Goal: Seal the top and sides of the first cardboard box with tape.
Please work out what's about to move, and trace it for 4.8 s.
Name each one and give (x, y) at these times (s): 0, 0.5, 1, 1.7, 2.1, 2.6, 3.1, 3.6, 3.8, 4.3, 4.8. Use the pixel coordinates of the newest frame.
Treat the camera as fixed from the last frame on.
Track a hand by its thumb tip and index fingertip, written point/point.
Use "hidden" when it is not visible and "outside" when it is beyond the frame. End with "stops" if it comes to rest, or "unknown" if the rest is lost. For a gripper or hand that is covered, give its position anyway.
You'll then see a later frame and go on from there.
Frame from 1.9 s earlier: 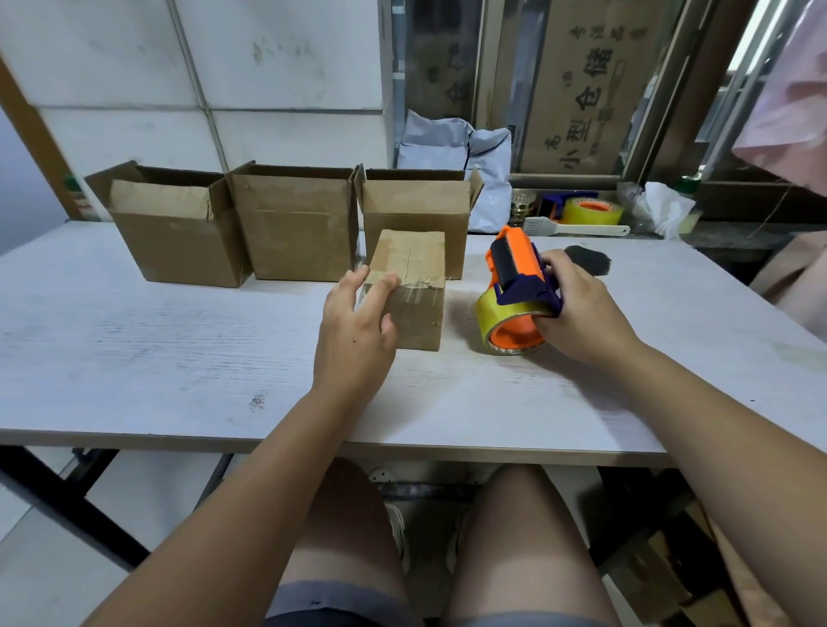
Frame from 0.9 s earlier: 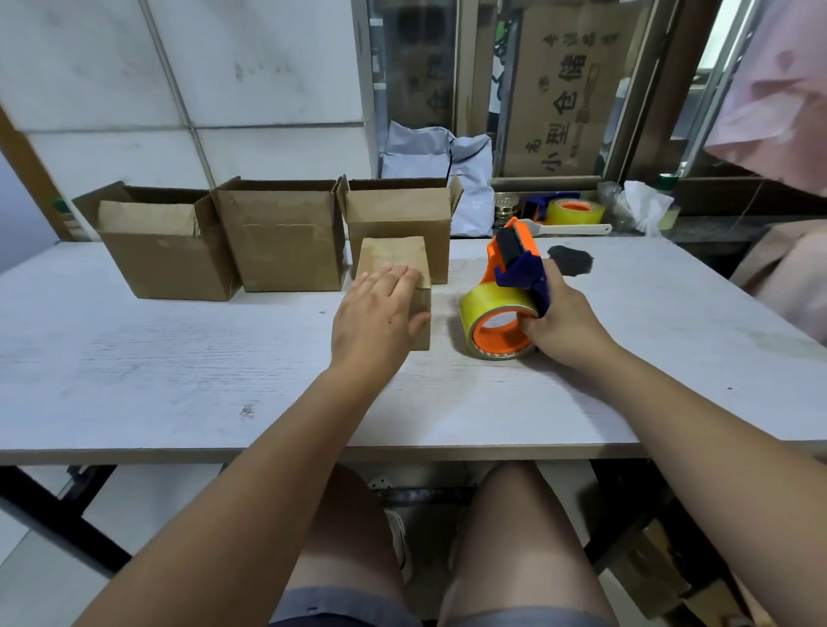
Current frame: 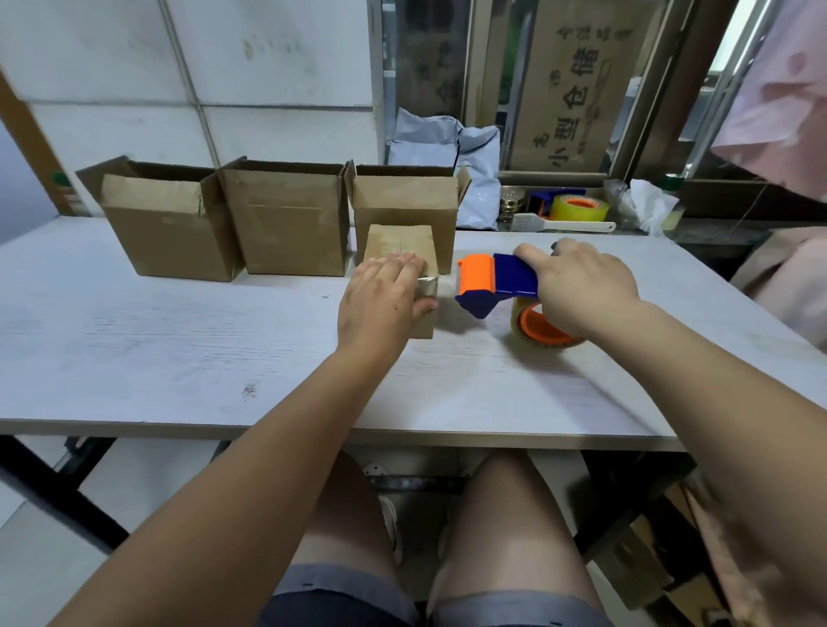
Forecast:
small closed cardboard box: (401, 278) (401, 276) (399, 276) (410, 273) (415, 274) (437, 272) stops
orange and blue tape dispenser with yellowish tape roll: (519, 290) (510, 281) (508, 268) (518, 307) (520, 325) (514, 333) (536, 330) (542, 323) (545, 325) (550, 326) (559, 305)
left hand: (429, 303)/(411, 266) (466, 320)/(446, 255) (469, 295)/(453, 232) (474, 334)/(454, 299) (473, 351)/(442, 315) (456, 365)/(440, 320) (446, 337)/(443, 334) (470, 338)/(456, 339) (526, 328)/(493, 316) (509, 352)/(506, 360) (488, 310)/(489, 313)
right hand: (544, 278)/(518, 246) (518, 256)/(491, 239) (516, 241)/(493, 230) (521, 279)/(499, 282) (532, 308)/(510, 304) (530, 315)/(516, 319) (549, 313)/(536, 315) (560, 316)/(550, 309) (561, 316)/(549, 308) (570, 321)/(565, 317) (573, 312)/(566, 307)

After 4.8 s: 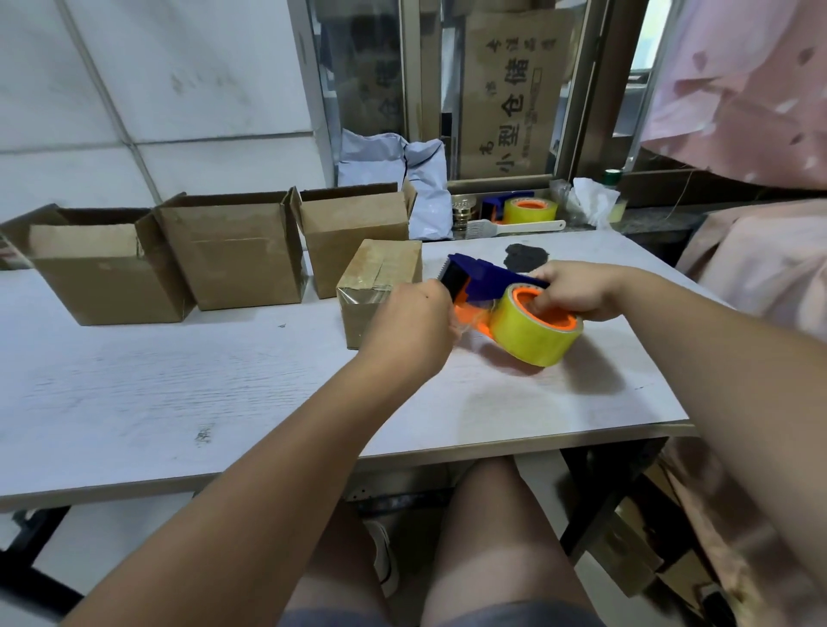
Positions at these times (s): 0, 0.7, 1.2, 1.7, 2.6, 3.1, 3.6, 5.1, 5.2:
orange and blue tape dispenser with yellowish tape roll: (512, 309) (487, 272) (498, 263) (498, 261) (487, 267) (463, 273) (408, 292) (450, 293) (454, 291)
left hand: (440, 323)/(441, 326) (406, 282)/(408, 290) (373, 249)/(372, 259) (373, 245)/(368, 256) (352, 213)/(339, 203) (377, 241)/(354, 185) (372, 281)/(434, 176) (378, 175)/(382, 173) (366, 215)/(379, 226)
right hand: (526, 314)/(518, 311) (496, 279)/(492, 274) (514, 285)/(503, 271) (516, 285)/(505, 274) (505, 278)/(496, 266) (484, 235)/(438, 236) (423, 228)/(372, 232) (479, 267)/(455, 253) (482, 269)/(458, 255)

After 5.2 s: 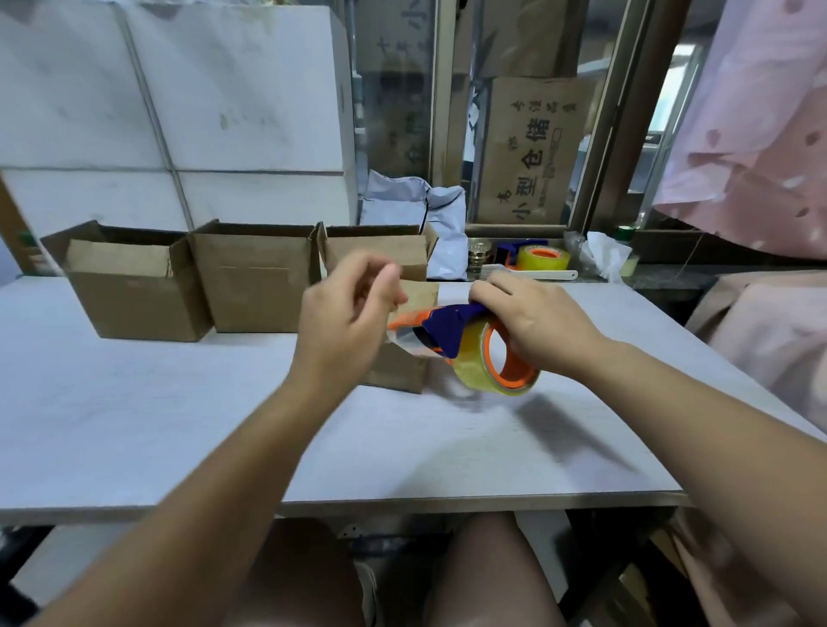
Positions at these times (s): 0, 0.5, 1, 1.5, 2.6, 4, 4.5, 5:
small closed cardboard box: (398, 339) (398, 339) (398, 339) (398, 339) (398, 339) (373, 322) stops
orange and blue tape dispenser with yellowish tape roll: (472, 341) (487, 345) (508, 348) (523, 364) (517, 354) stops
left hand: (395, 264)/(405, 275) (454, 354)/(439, 279) (460, 294)/(455, 246) (393, 305)/(402, 298) (352, 324)/(371, 321) (359, 346)/(369, 315) (368, 345)/(369, 321) (383, 340)/(368, 323)
right hand: (497, 318)/(475, 304) (517, 326)/(474, 283) (517, 335)/(485, 306) (526, 363)/(532, 354) (456, 306)/(443, 291) (419, 341)/(413, 309) (415, 339)/(412, 311) (412, 339)/(412, 313)

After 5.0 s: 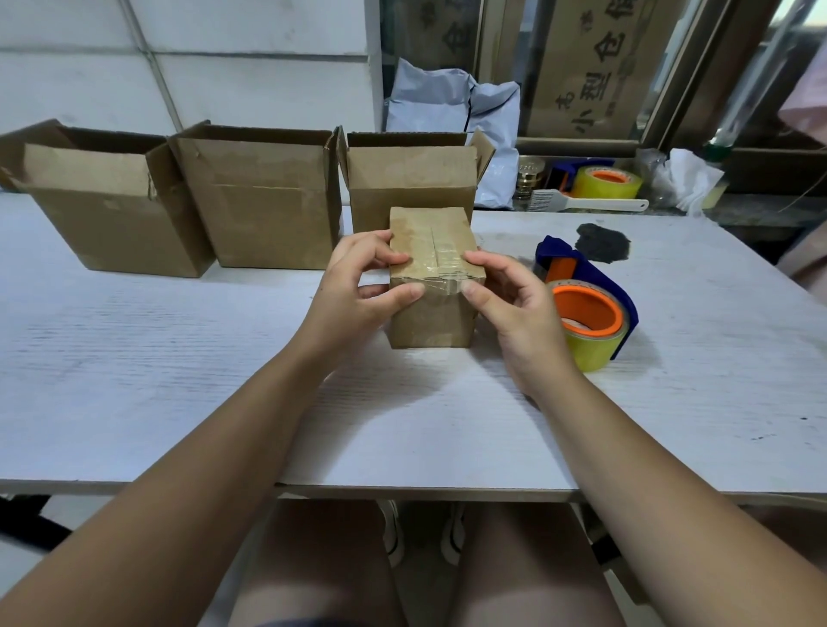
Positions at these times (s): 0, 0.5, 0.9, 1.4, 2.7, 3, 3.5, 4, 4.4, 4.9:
small closed cardboard box: (433, 277) (435, 275) (432, 277) (430, 278) (402, 299) (396, 304) (408, 322) (440, 316) (464, 303) (473, 297)
left hand: (424, 287)/(407, 265) (414, 296)/(417, 263) (438, 261)/(424, 274) (449, 291)/(423, 272) (350, 233)/(357, 223) (325, 235)/(340, 243) (394, 330)/(397, 293) (415, 317)/(443, 276) (419, 298)/(444, 277) (434, 304)/(462, 290)
right hand: (461, 286)/(463, 252) (459, 297)/(460, 252) (471, 265)/(455, 258) (451, 286)/(455, 259) (462, 273)/(459, 266) (428, 280)/(428, 268) (475, 247)/(452, 245) (452, 300)/(444, 279) (519, 265)/(502, 253) (588, 317)/(587, 296)

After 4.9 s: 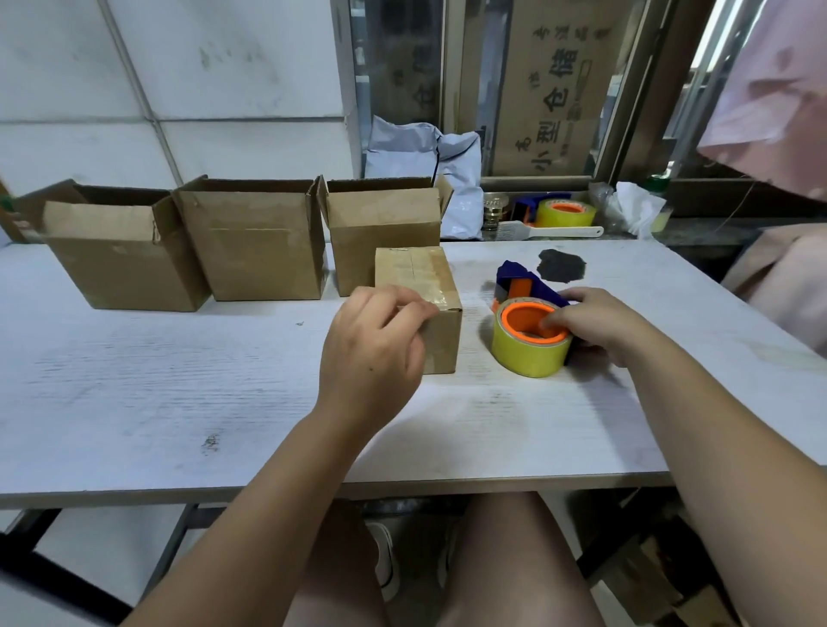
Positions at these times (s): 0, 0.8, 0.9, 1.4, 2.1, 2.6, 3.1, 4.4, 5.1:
orange and blue tape dispenser with yellowish tape roll: (532, 322) (542, 249) (526, 250) (513, 251) (503, 267) (526, 286) (530, 282) (509, 305) (515, 304)
left hand: (400, 320)/(424, 308) (547, 236)/(513, 253) (515, 252)/(505, 261) (405, 262)/(420, 255) (345, 300)/(346, 292) (360, 295)/(369, 293) (351, 300)/(357, 304) (389, 346)/(376, 294) (457, 321)/(429, 273)
right hand: (543, 329)/(543, 312) (571, 276)/(593, 241) (555, 290)/(568, 226) (526, 282)/(548, 209) (523, 279)/(526, 218) (561, 305)/(548, 243) (565, 300)/(551, 240) (538, 334)/(517, 279) (536, 334)/(528, 282)

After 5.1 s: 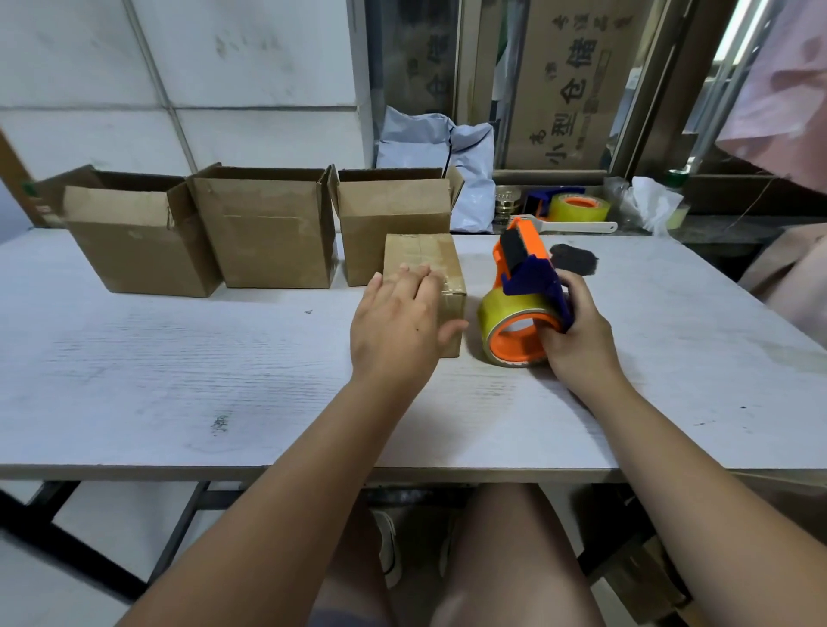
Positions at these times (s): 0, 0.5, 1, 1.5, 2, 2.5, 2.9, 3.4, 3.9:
small closed cardboard box: (425, 292) (405, 295) (350, 295) (345, 298) (350, 294) (358, 290) (348, 290) (365, 285) (368, 283)
orange and blue tape dispenser with yellowish tape roll: (523, 296) (519, 296) (476, 306) (486, 301) (472, 302) (468, 276) (469, 273) (477, 278) (488, 333)
left hand: (464, 312)/(438, 263) (445, 310)/(414, 285) (382, 316)/(350, 298) (383, 314)/(348, 297) (388, 305)/(356, 277) (435, 338)/(405, 251) (431, 310)/(405, 257) (445, 326)/(411, 292) (449, 366)/(424, 314)
right hand: (544, 327)/(537, 275) (545, 332)/(533, 281) (514, 324)/(498, 275) (511, 315)/(499, 281) (511, 279)/(457, 228) (481, 240)/(438, 226) (476, 236)/(439, 223) (475, 237)/(449, 249) (504, 313)/(482, 319)

